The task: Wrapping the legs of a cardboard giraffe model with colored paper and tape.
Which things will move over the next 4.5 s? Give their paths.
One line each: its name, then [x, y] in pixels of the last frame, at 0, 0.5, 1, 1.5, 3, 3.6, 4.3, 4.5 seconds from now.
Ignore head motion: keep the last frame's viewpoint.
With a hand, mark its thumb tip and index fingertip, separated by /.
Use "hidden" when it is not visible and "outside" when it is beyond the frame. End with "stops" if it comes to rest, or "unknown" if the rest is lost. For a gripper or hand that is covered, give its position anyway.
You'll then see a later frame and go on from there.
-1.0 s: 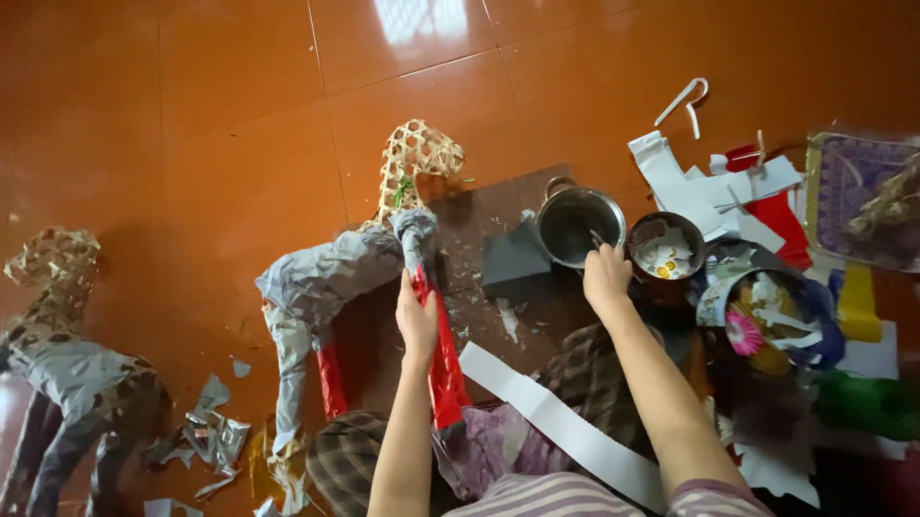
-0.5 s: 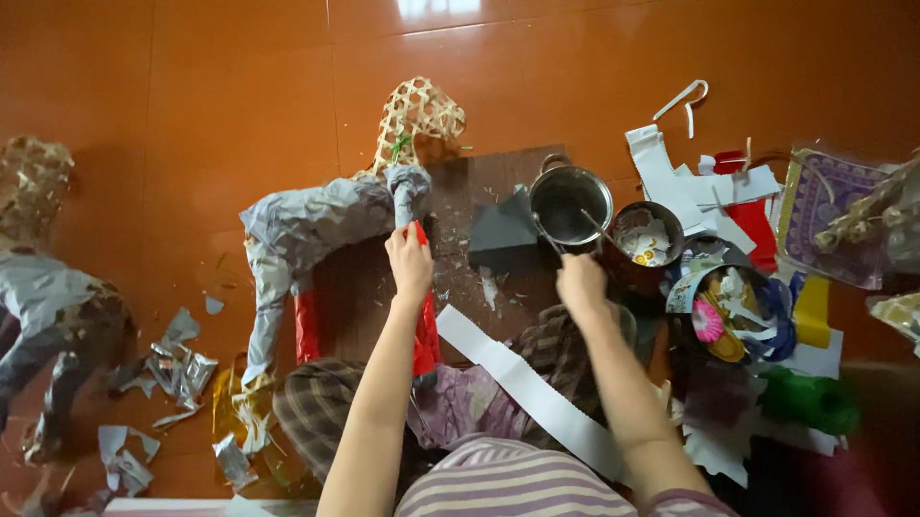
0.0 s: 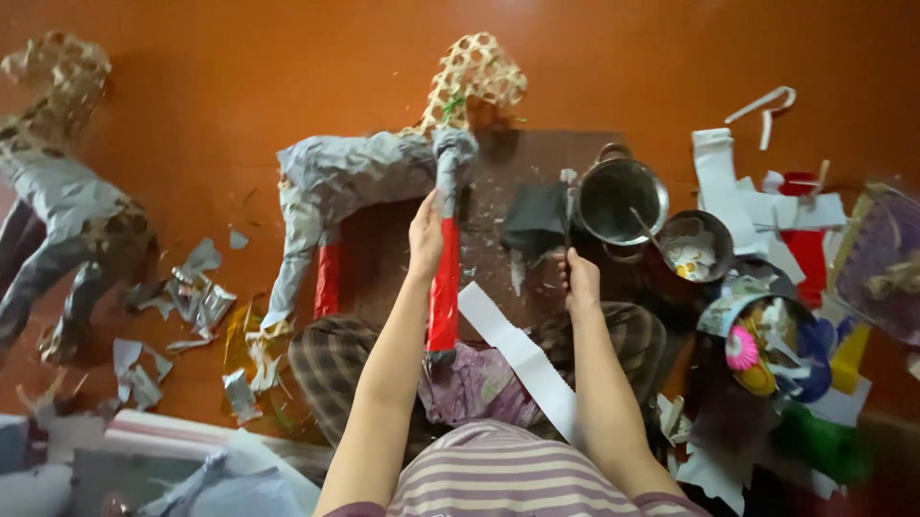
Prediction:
paper-wrapped giraffe model with red legs: [381, 169] [386, 172] [384, 171] [389, 164] [394, 150] [397, 153] [433, 162] [433, 162]
black paper sheet: [535, 218] [467, 221] [503, 165] [503, 165] [503, 165] [549, 154] [492, 321] [485, 316]
thin glue brush: [568, 223] [480, 256] [550, 251] [619, 246] stops
left hand: [435, 203]/[438, 188] [443, 234]/[436, 201] [452, 227]/[447, 198] [437, 202]/[455, 195] [304, 282]/[283, 265] [279, 303]/[293, 294] [423, 318]/[443, 322] [436, 324]/[454, 334]
right hand: [570, 248]/[556, 257] [502, 269]/[495, 257] [567, 235]/[564, 225] [549, 241]/[548, 234] [474, 227]/[487, 201] [574, 178]/[580, 175] [528, 317]/[525, 292] [515, 317]/[514, 294]

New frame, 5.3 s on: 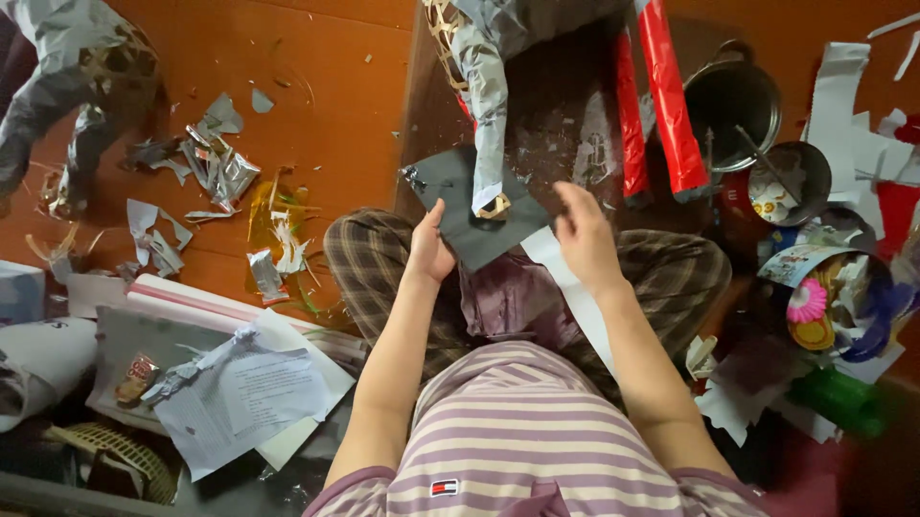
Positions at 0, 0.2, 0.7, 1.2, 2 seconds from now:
black paper sheet: [471, 213] [466, 209] [471, 186] [492, 198] [507, 201]
left hand: [440, 201]/[460, 197] [444, 198]/[473, 196] [485, 196]/[471, 181] [495, 158]/[476, 136] [510, 168]/[502, 157]
right hand: [556, 222]/[556, 189] [504, 249]/[499, 227] [500, 170]/[508, 169] [500, 163]/[503, 166] [516, 185]/[520, 188]

